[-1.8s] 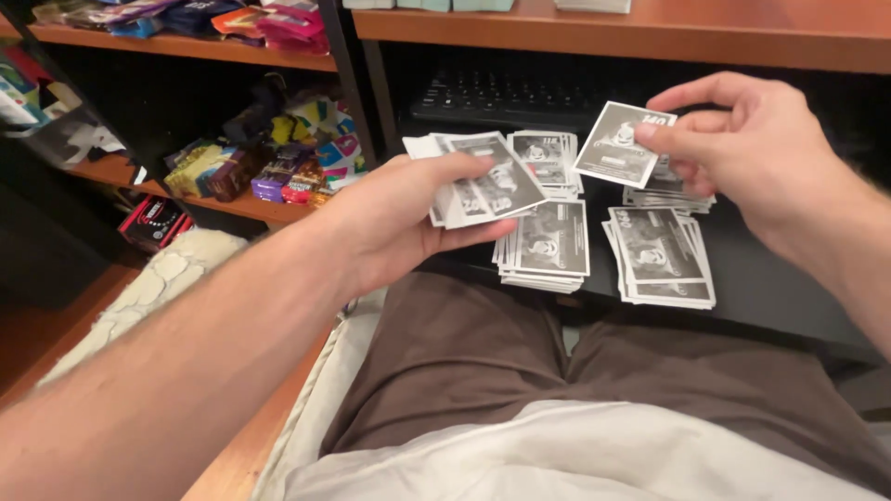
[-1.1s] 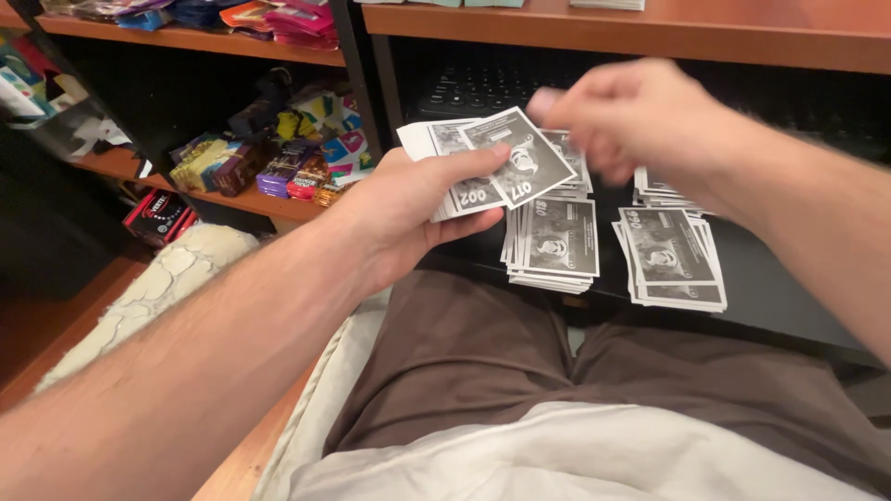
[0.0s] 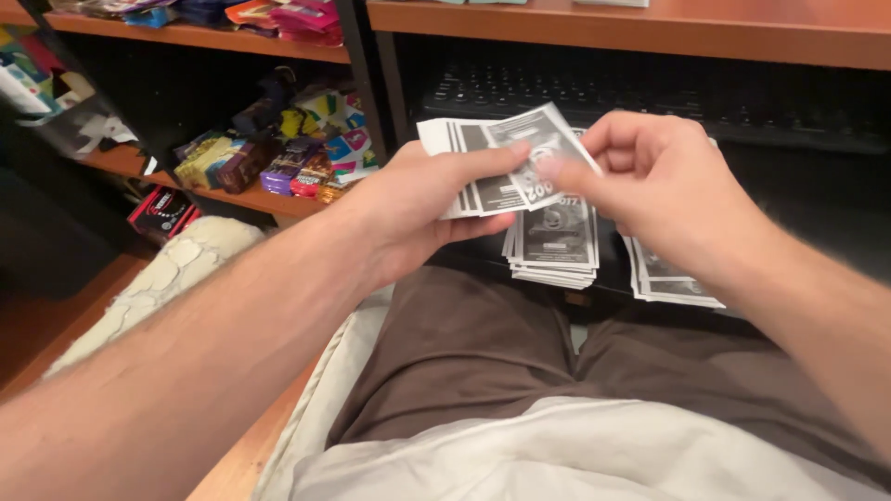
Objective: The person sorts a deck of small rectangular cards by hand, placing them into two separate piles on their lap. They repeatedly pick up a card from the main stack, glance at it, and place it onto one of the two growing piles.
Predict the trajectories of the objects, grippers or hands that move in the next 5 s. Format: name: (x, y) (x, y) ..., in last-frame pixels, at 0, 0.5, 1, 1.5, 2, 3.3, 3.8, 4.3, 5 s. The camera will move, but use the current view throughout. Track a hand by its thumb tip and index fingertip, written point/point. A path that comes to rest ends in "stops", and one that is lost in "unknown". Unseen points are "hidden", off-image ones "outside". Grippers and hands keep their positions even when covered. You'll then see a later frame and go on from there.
deck of black-and-white cards: (473, 170) (475, 159) (488, 168) (499, 177) (488, 172) (524, 163) (529, 169) (515, 177) (502, 165)
card numbered 002: (543, 156) (594, 195) (580, 218) (566, 240) stops
card numbered 151: (484, 170) (514, 159) (540, 173) (673, 159) hidden (701, 131) stops
card numbered 063: hidden hidden hidden (522, 175) (622, 149) hidden (700, 193) (700, 193) hidden
card numbered 086: hidden hidden hidden hidden (511, 169) (748, 219) stops
black-and-white numbered card: hidden hidden hidden hidden hidden (555, 164) (560, 166) (564, 168) (695, 205)
card numbered 058: hidden hidden hidden hidden hidden hidden hidden (517, 182) (551, 156)
left hand: (516, 153)/(529, 161) (510, 149)/(521, 161) (525, 171)/(533, 171) (519, 162)/(540, 174) (528, 172)/(539, 169) (539, 148)/(554, 156) (549, 146)/(564, 156) (535, 156)/(548, 161) (523, 150)/(539, 156)
right hand: (554, 174)/(565, 182) (597, 185)/(585, 160) (572, 152)/(563, 171) (680, 158)/(707, 126) (650, 147)/(662, 144) (846, 219)/(858, 180) unknown

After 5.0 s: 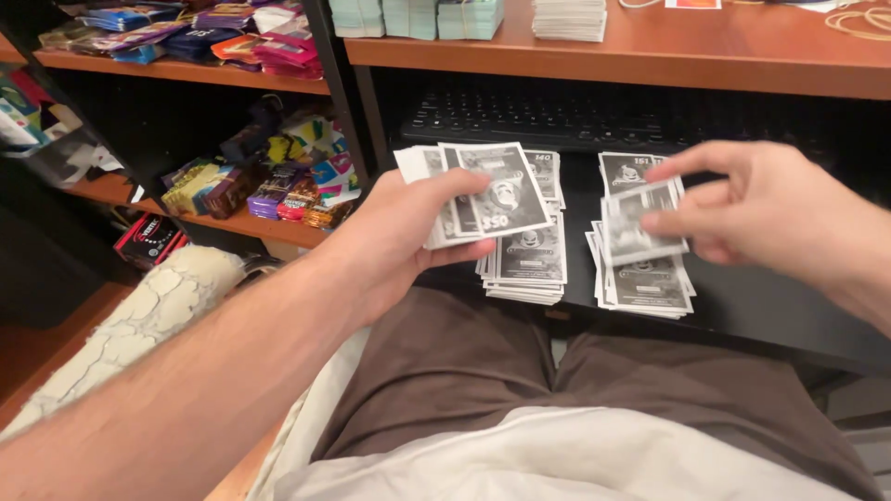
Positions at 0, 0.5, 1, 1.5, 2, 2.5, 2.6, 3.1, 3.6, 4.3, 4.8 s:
deck of black-and-white cards: (462, 195) (474, 210) (483, 212) (462, 199) (461, 192) (469, 202) (480, 204) (470, 200) (477, 194) (467, 195) (436, 179)
black-and-white numbered card: (645, 221) (643, 290) hidden hidden hidden hidden hidden hidden hidden hidden hidden
card numbered 058: (501, 189) (556, 196) (641, 246) (646, 276) (646, 276) (646, 276) hidden hidden hidden hidden hidden
card numbered 022: hidden (493, 210) (530, 214) (595, 198) hidden hidden hidden hidden hidden hidden hidden
card numbered 098: hidden hidden (478, 225) (484, 204) (507, 187) (658, 215) (648, 232) (642, 269) (642, 269) hidden hidden
card numbered 097: hidden hidden hidden hidden (453, 199) (499, 199) (508, 199) (539, 181) (639, 205) (629, 278) (629, 278)
card numbered 030: hidden hidden hidden hidden hidden hidden hidden (477, 202) (503, 192) (540, 178) (540, 174)
black-and-white numbered card: hidden hidden hidden hidden hidden hidden hidden hidden hidden (476, 195) (506, 262)
left hand: (480, 181)/(497, 184) (505, 193)/(521, 202) (501, 197)/(518, 204) (500, 197)/(505, 189) (480, 170)/(498, 177) (505, 195)/(513, 198) (495, 192)/(511, 199) (509, 187)/(523, 190) (511, 182)/(520, 185) (508, 183)/(515, 189) (435, 158)/(458, 172)
right hand: (652, 233)/(653, 192) (573, 228)/(566, 232) (642, 235)/(632, 213) (609, 180)/(611, 197) (555, 161)/(555, 192) (653, 189)/(635, 204) (638, 213)/(622, 214) (570, 181)/(566, 212) (652, 191)/(649, 195) (557, 221)/(553, 223) (560, 179)/(557, 173)

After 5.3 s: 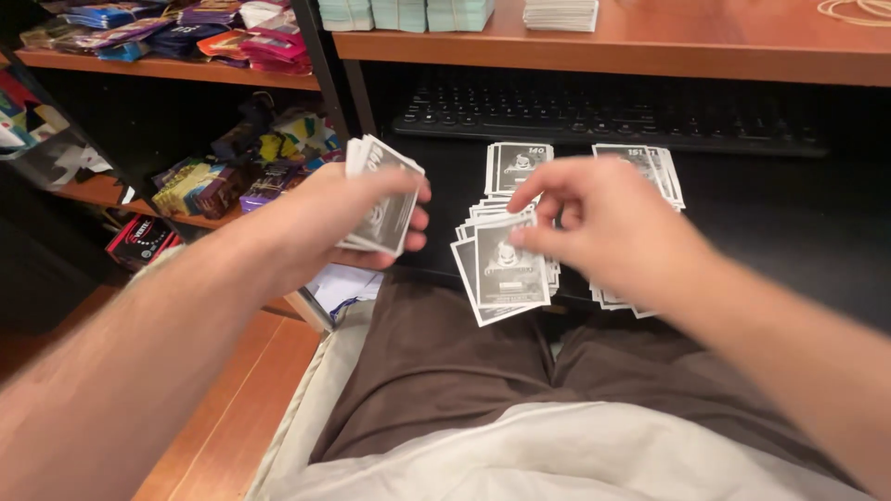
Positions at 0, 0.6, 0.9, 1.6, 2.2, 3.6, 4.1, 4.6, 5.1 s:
deck of black-and-white cards: (381, 195) (480, 224) (485, 234) (459, 178) (502, 220) (510, 231) (543, 266) (552, 246) (497, 207)
card numbered 097: (636, 280) (636, 280) (636, 280) (650, 271) (645, 268) (654, 273) stops
black-and-white numbered card: (471, 283) (475, 257) hidden hidden hidden hidden hidden hidden hidden
card numbered 095: (388, 196) hidden hidden (468, 178) (513, 220) (513, 232) (549, 270) (562, 245) (532, 196)
left hand: (418, 185)/(426, 203) (503, 291)/(466, 219) (490, 297)/(475, 248) (515, 211)/(501, 206) (549, 259)/(559, 224) (545, 222)/(567, 211) (577, 230)/(617, 250) (558, 229)/(601, 233) (528, 186)/(542, 187)
right hand: (521, 235)/(517, 214) (571, 237)/(555, 216) (569, 233)/(564, 222) (656, 324)/(598, 254) (645, 327)/(603, 250) (661, 176)/(622, 157) (523, 335)/(482, 162) (517, 338)/(486, 153) (619, 169)/(597, 199)

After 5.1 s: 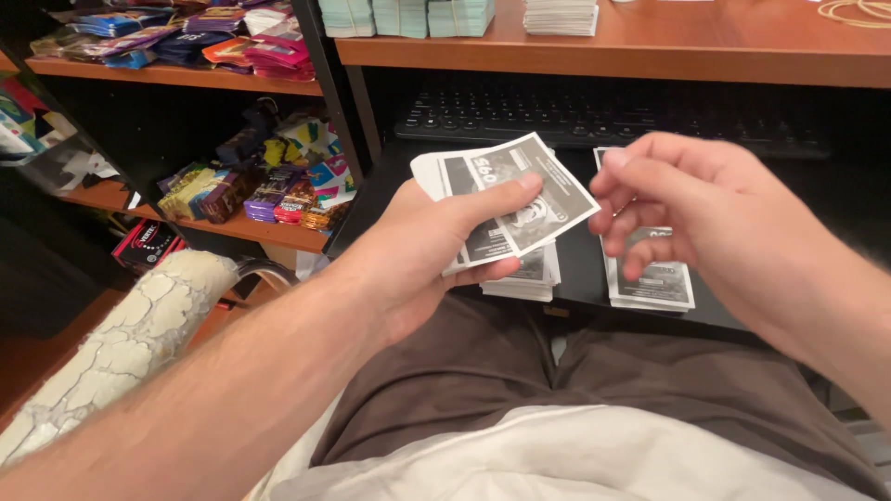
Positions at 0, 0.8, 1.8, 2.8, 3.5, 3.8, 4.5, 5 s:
deck of black-and-white cards: (494, 206) (494, 214) (518, 223) (457, 194) (426, 192) (430, 189) (461, 201) (463, 205)
card numbered 095: (529, 195) (681, 215) (644, 263) stops
card numbered 195: hidden (501, 216) (658, 155) (629, 183) stops
card numbered 120: hidden hidden (546, 223) (580, 152) (543, 175) (523, 187) hidden hidden
card numbered 129: hidden hidden hidden (496, 186) (493, 155) (531, 137) (526, 150) (521, 164)
card numbered 052: hidden hidden hidden (449, 194) (442, 189) (455, 185) (565, 188) (663, 206)
card numbered 114: hidden hidden hidden hidden hidden (406, 188) (480, 202) (488, 204)
left hand: (524, 185)/(540, 186) (533, 211)/(552, 198) (549, 214)/(565, 218) (478, 178)/(498, 184) (452, 174)/(462, 173) (461, 178)/(462, 180) (491, 191)/(503, 190) (468, 188)/(492, 199)
right hand: (616, 168)/(594, 197) (693, 192)/(692, 180) (663, 150)/(669, 126) (590, 146)/(589, 127) (504, 179)/(496, 175) (548, 136)/(548, 123) (573, 177)/(597, 206) (688, 197)/(679, 172)

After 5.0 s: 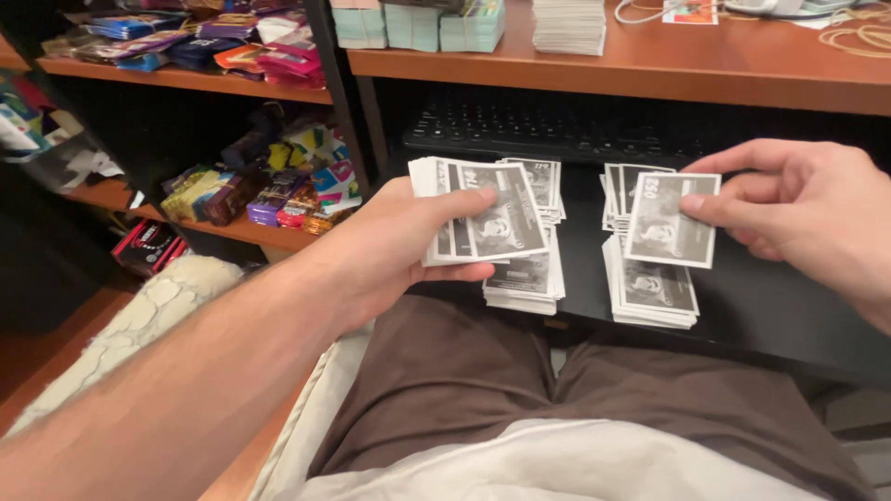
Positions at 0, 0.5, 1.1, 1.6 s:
deck of black-and-white cards: (476, 210) (493, 215) (486, 211) (450, 203)
card numbered 052: (672, 218) (651, 262) (654, 275) (654, 275)
card numbered 114: (501, 210) (531, 215) (616, 185) (553, 186)
left hand: (482, 194)/(504, 205) (514, 209)/(530, 210) (513, 206)/(520, 208) (484, 197)/(498, 195)
right hand: (697, 210)/(688, 185) (663, 247)/(656, 224) (624, 190)/(630, 206) (542, 150)/(549, 149)

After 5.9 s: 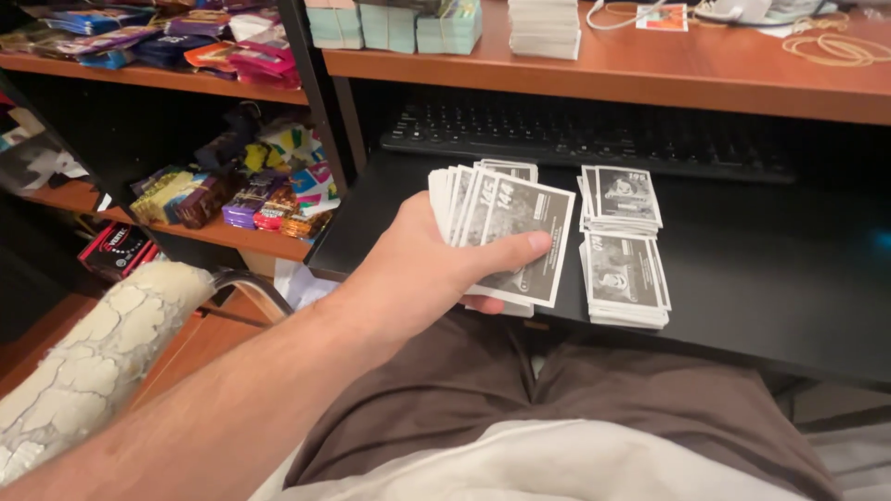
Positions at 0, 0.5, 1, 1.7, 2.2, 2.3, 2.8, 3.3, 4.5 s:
deck of black-and-white cards: (494, 234) (488, 225) (467, 232) (462, 225) (453, 211) (455, 210) (448, 209) (438, 209) (426, 208)
pair of cards numbered 144 and 145: (522, 239) (518, 223) (538, 244) (544, 243) (598, 202) (597, 203) (669, 210) (620, 190) hidden
card numbered 139: hidden hidden hidden (483, 223) (486, 211) (487, 210) (482, 207) (479, 208) (528, 175)
left hand: (536, 246)/(536, 225) (514, 227)/(521, 212) (500, 218)/(516, 220) (501, 224)/(507, 211) (475, 204)/(486, 201) (468, 197)/(482, 200) (459, 194)/(475, 197) (458, 197)/(469, 198) (448, 195)/(456, 195)

